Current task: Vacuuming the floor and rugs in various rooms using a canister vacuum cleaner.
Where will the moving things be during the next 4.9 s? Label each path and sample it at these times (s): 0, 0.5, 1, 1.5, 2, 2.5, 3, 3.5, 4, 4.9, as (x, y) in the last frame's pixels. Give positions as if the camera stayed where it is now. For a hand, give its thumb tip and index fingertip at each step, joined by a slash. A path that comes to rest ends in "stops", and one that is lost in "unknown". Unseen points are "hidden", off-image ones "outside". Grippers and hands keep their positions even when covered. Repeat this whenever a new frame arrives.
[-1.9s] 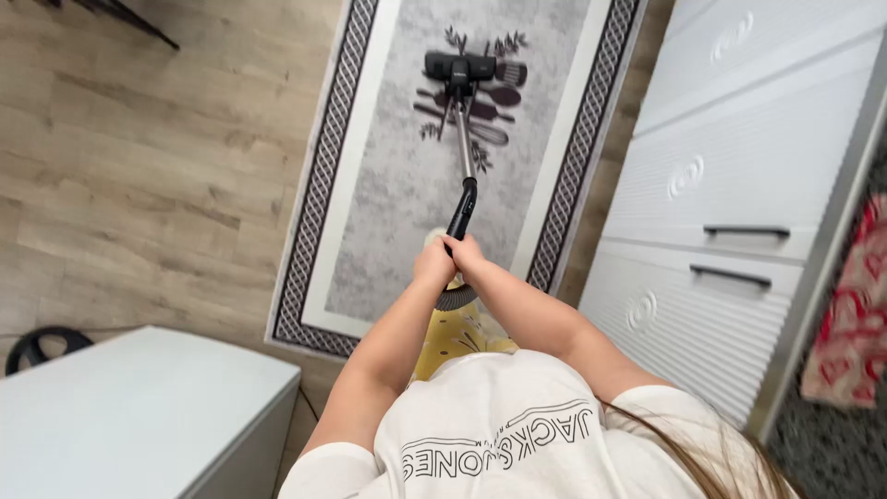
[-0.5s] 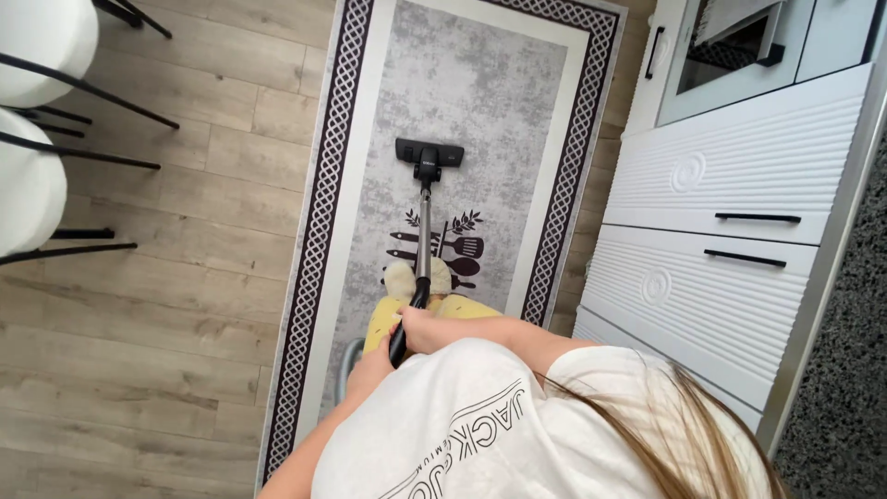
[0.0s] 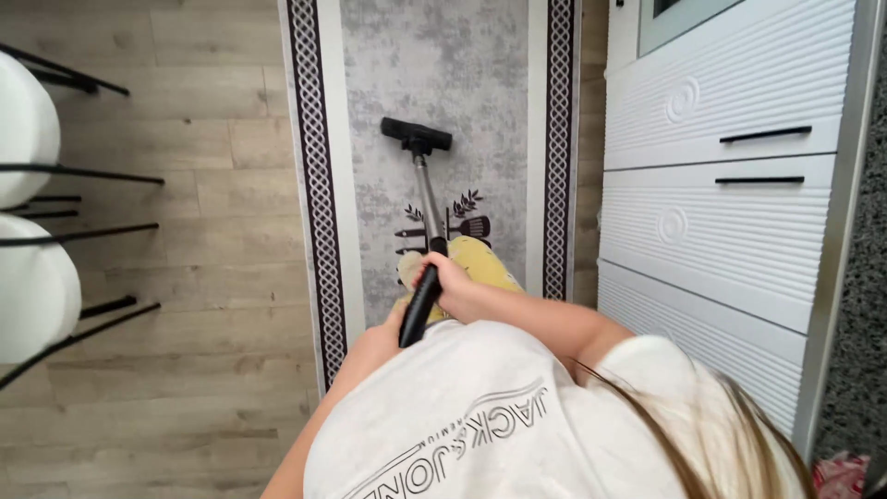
canister vacuum cleaner with metal wand: (432, 225) (516, 103) (541, 11) outside outside (175, 182) (180, 324) (80, 498) outside outside
left hand: (418, 345)/(399, 300) (466, 224)/(443, 204) (521, 95)/(504, 80) (525, 9)/outside (462, 82)/(424, 75) (259, 219)/(251, 233) (243, 353)/(246, 361) (121, 474)/(143, 473) outside outside
right hand: (423, 260)/(424, 267) (477, 148)/(478, 155) (498, 89)/(509, 94) (504, 1)/(519, 7) (426, 75)/(437, 68) (249, 221)/(257, 209) (263, 331)/(272, 316) (159, 455)/(163, 447) (137, 482)/(146, 472) outside

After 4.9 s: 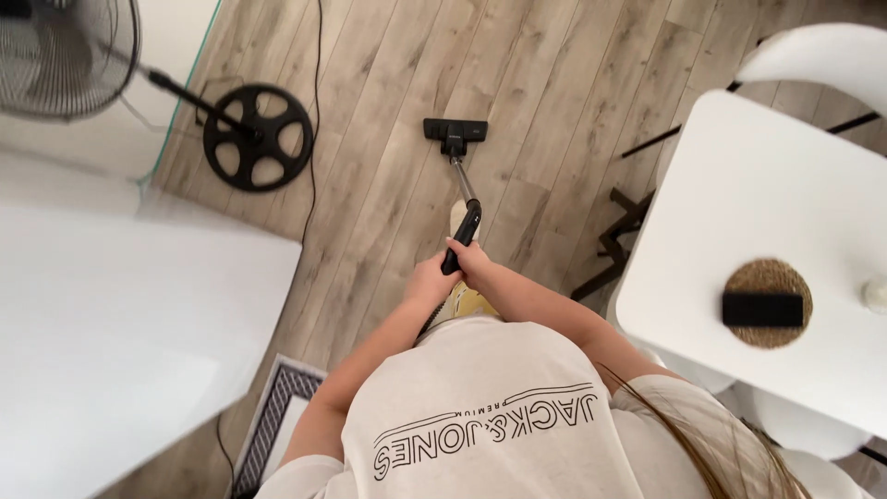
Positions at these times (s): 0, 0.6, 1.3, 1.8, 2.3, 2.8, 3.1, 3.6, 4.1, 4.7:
canister vacuum cleaner with metal wand: (470, 197) (486, 10) outside outside outside outside outside outside outside outside
left hand: (462, 273)/(452, 259) (469, 53)/(460, 41) outside outside outside outside outside outside outside outside
right hand: (448, 237)/(457, 243) (456, 64)/(454, 77) outside outside outside outside outside outside outside outside

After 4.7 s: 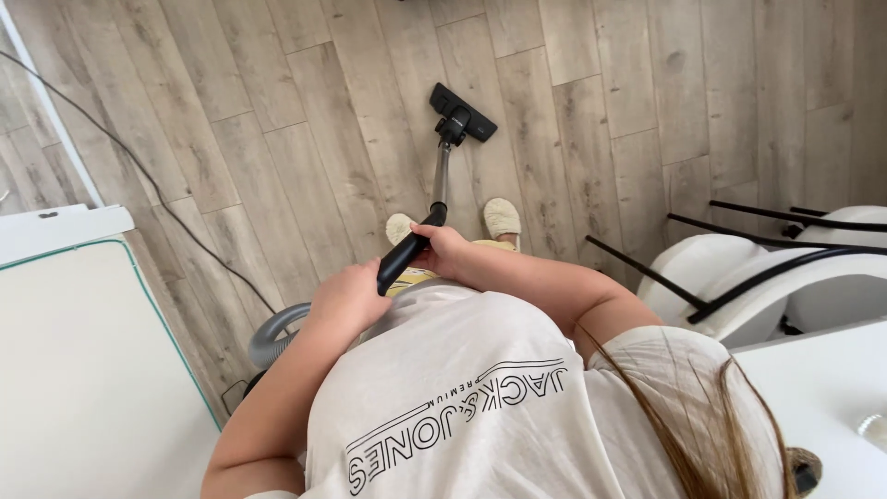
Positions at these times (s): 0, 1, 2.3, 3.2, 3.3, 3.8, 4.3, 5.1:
canister vacuum cleaner with metal wand: (439, 198) (381, 179) (330, 227) (254, 172) (241, 144) outside outside outside
left hand: (382, 302)/(377, 269) (297, 293)/(300, 257) (269, 341)/(263, 321) (267, 268)/(250, 258) (256, 242)/(246, 237) (107, 18)/(110, 28) outside (102, 130)/(126, 136)
right hand: (414, 223)/(410, 236) (365, 211)/(371, 217) (322, 251)/(325, 262) (272, 237)/(280, 245) (263, 212)/(272, 221) (124, 5)/(141, 20) outside outside

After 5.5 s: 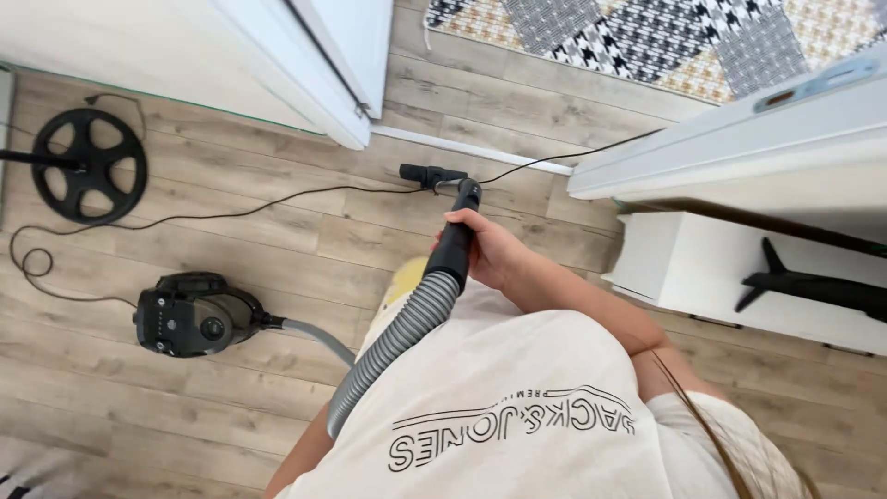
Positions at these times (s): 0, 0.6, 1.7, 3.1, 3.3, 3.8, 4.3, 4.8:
canister vacuum cleaner with metal wand: (467, 194) (611, 76) outside (769, 12) (783, 11) outside outside outside
left hand: (343, 333)/(332, 333) (496, 85)/(504, 44) outside outside outside outside outside outside
right hand: (451, 216)/(446, 225) (593, 100)/(569, 119) (603, 2)/(584, 19) (710, 22)/(692, 25) (724, 19)/(710, 15) outside outside outside

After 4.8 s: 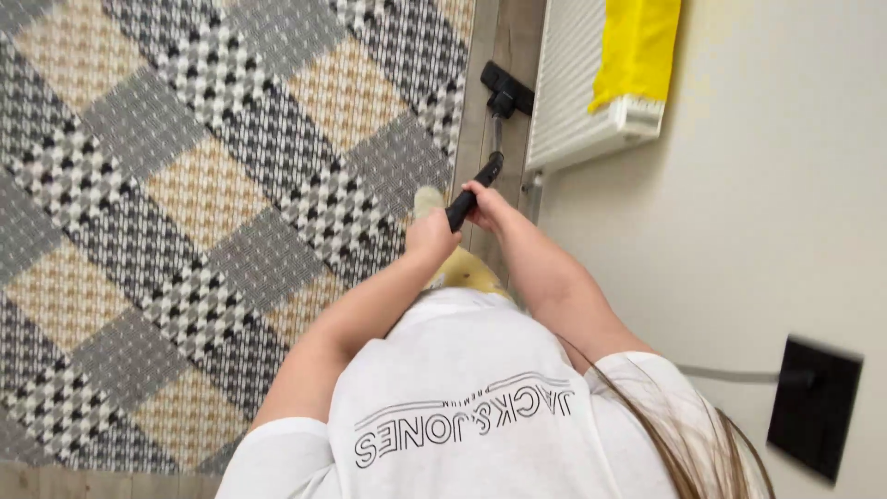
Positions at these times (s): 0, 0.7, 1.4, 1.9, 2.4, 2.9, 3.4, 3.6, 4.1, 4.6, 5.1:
canister vacuum cleaner with metal wand: (496, 155) (445, 257) (389, 293) (490, 1) outside outside outside outside outside outside outside
black folded drying rack: hidden (429, 335) (429, 335) (429, 335) outside outside outside outside outside outside outside
left hand: (458, 232)/(439, 221) (400, 336)/(384, 321) (344, 354)/(336, 353) (461, 91)/(450, 96) outside outside outside outside outside outside outside
right hand: (463, 185)/(461, 194) (414, 268)/(411, 276) (454, 285)/(457, 275) outside outside outside outside outside outside outside outside

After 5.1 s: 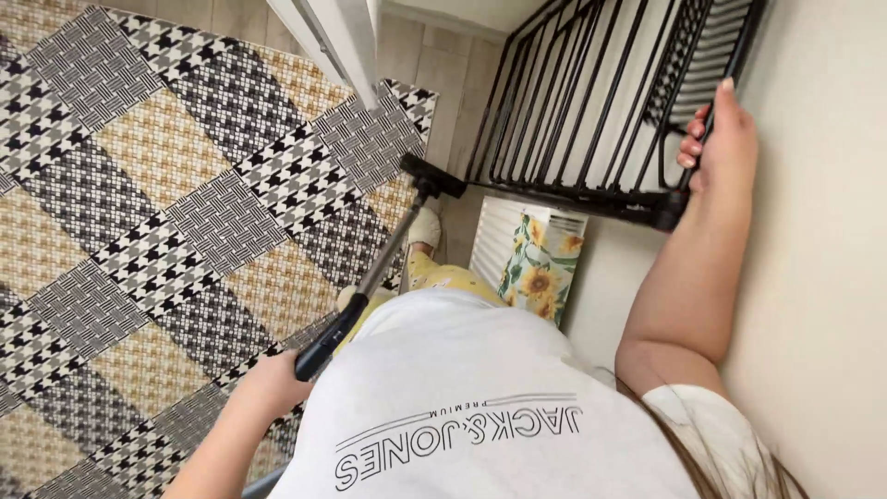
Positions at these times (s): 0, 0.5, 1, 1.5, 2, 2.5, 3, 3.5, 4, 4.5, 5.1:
canister vacuum cleaner with metal wand: (374, 277) (317, 241) (223, 261) (194, 179) (240, 88) (99, 45) outside outside outside outside outside
left hand: (317, 383)/(301, 366) (296, 355)/(284, 343) (235, 372)/(228, 360) (168, 331)/(151, 287) (149, 180)/(155, 151) outside/(0, 121) outside outside outside outside outside
right hand: (728, 80)/(704, 116) (688, 88)/(692, 102) (323, 242)/(332, 236) (214, 194)/(222, 198) (259, 111)/(262, 119) (140, 86)/(143, 92) outside outside outside outside outside

